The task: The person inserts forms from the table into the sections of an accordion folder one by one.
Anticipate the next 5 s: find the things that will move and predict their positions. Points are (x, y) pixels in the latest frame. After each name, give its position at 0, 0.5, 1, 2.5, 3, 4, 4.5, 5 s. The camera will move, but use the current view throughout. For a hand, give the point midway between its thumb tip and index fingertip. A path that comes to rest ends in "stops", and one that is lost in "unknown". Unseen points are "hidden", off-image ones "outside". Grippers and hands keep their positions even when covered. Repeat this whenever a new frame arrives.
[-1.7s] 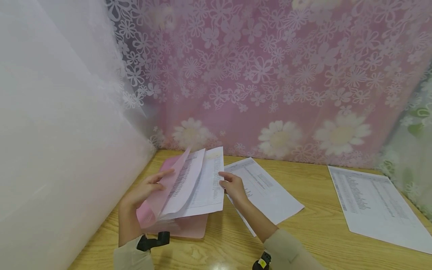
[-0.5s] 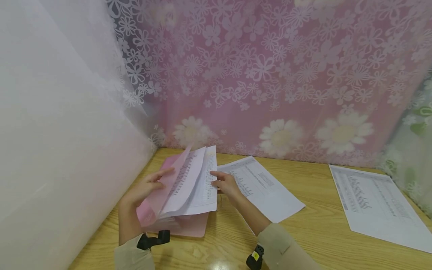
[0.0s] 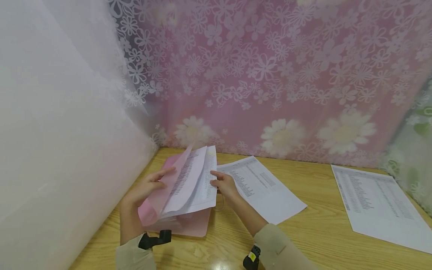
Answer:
right hand: (215, 175) (216, 174) (207, 178) (200, 185) (221, 179) (290, 185) (293, 193) (289, 197)

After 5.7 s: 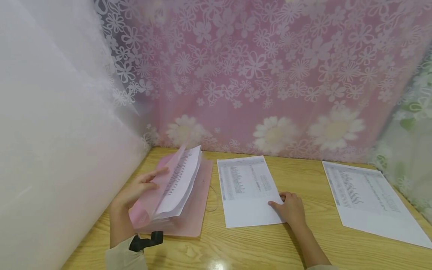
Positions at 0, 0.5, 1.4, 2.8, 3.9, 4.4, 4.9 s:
white printed form: (248, 190) (250, 187) (253, 187) (251, 182) (246, 177) (234, 178) (226, 182)
right hand: (280, 199) (282, 199) (282, 197) (282, 191) (276, 187) (265, 189) (257, 192)

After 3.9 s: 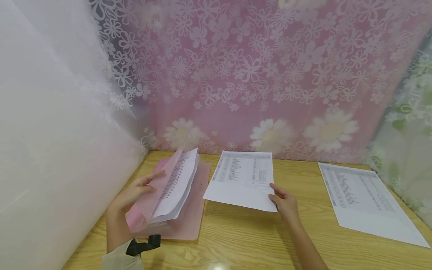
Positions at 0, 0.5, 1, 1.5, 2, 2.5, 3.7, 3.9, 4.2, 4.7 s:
white printed form: (244, 178) (232, 180) (224, 184) (228, 183) (227, 182) (221, 184) (211, 185) (209, 186) (207, 187) (204, 187)
right hand: (273, 189) (262, 190) (254, 193) (262, 190) (258, 190) (255, 192) (243, 189) (241, 191) (237, 192) (231, 194)

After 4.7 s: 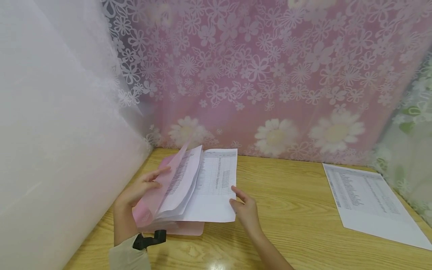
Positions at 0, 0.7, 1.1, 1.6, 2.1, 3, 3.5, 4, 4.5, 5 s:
white printed form: (209, 185) (205, 187) (203, 187) (202, 188) (200, 188) (196, 190) stops
right hand: (236, 193) (231, 193) (226, 191) (220, 192) (216, 191) (209, 186) (203, 186) stops

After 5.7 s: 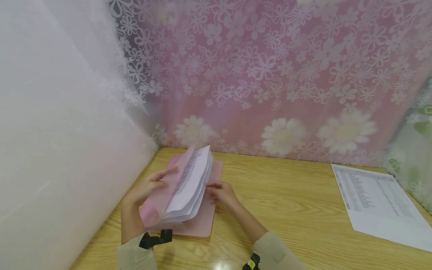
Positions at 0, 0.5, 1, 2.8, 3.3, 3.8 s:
white printed form: (379, 203) (379, 203) (379, 203) hidden hidden (363, 202)
right hand: (212, 187) (236, 186) (279, 184) unknown

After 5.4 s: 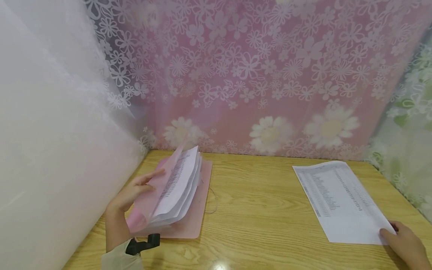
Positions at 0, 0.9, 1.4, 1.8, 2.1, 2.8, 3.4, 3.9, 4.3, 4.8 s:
white printed form: hidden (333, 199) (327, 196) (322, 194) (321, 193) (321, 200) (315, 204) (298, 193) (282, 186) (262, 184)

